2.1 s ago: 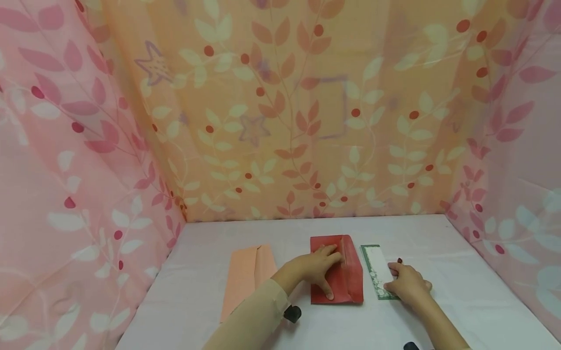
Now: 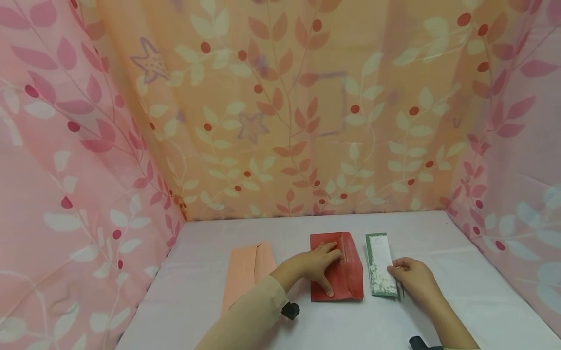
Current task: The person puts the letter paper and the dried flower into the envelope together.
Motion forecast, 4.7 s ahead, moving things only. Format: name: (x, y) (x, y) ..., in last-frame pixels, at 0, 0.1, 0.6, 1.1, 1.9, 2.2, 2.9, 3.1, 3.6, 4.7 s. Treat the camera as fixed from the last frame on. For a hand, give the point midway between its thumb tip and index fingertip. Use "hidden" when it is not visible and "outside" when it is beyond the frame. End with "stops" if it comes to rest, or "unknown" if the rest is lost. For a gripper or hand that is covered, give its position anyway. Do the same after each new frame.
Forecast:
green-bordered folded letter paper: (380, 264) (381, 262) (374, 255) (359, 259) (353, 263) (352, 264) (347, 264) (346, 263) (346, 264) hidden
right hand: (391, 269) (391, 267) (384, 261) (368, 266) (362, 270) (360, 270) (353, 269) (351, 268) (348, 262) (339, 259)

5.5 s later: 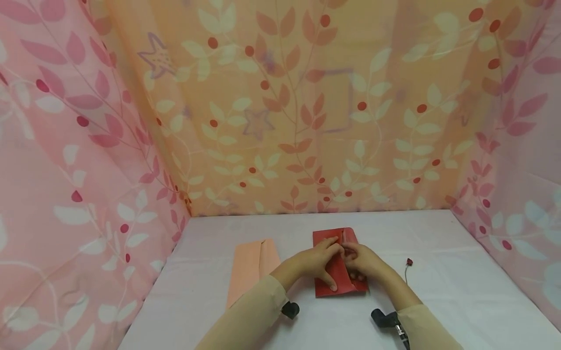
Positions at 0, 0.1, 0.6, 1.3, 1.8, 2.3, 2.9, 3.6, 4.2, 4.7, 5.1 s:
dried red flower: (406, 273) (406, 273) (406, 273) (406, 273) (406, 273) (407, 272) (405, 270) (407, 271) (405, 265) (390, 260) (383, 258)
right hand: (341, 256) (341, 256) (355, 255) (382, 259) (401, 263) (407, 274) (406, 280) (410, 282) (407, 275) (393, 267) (382, 264)

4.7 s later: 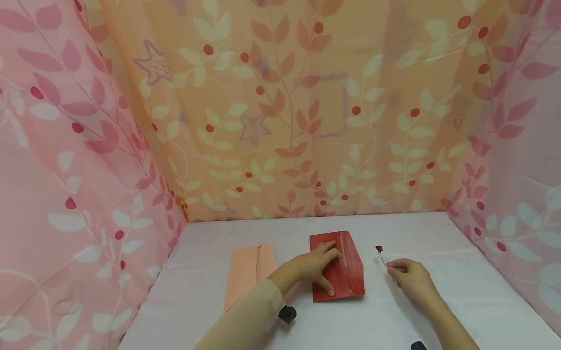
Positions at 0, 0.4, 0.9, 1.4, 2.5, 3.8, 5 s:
dried red flower: (384, 262) (377, 260) (365, 258) (356, 255) (343, 257) hidden hidden
right hand: (389, 270) (379, 267) (369, 264) (359, 263) (345, 264) (337, 265) (338, 261)

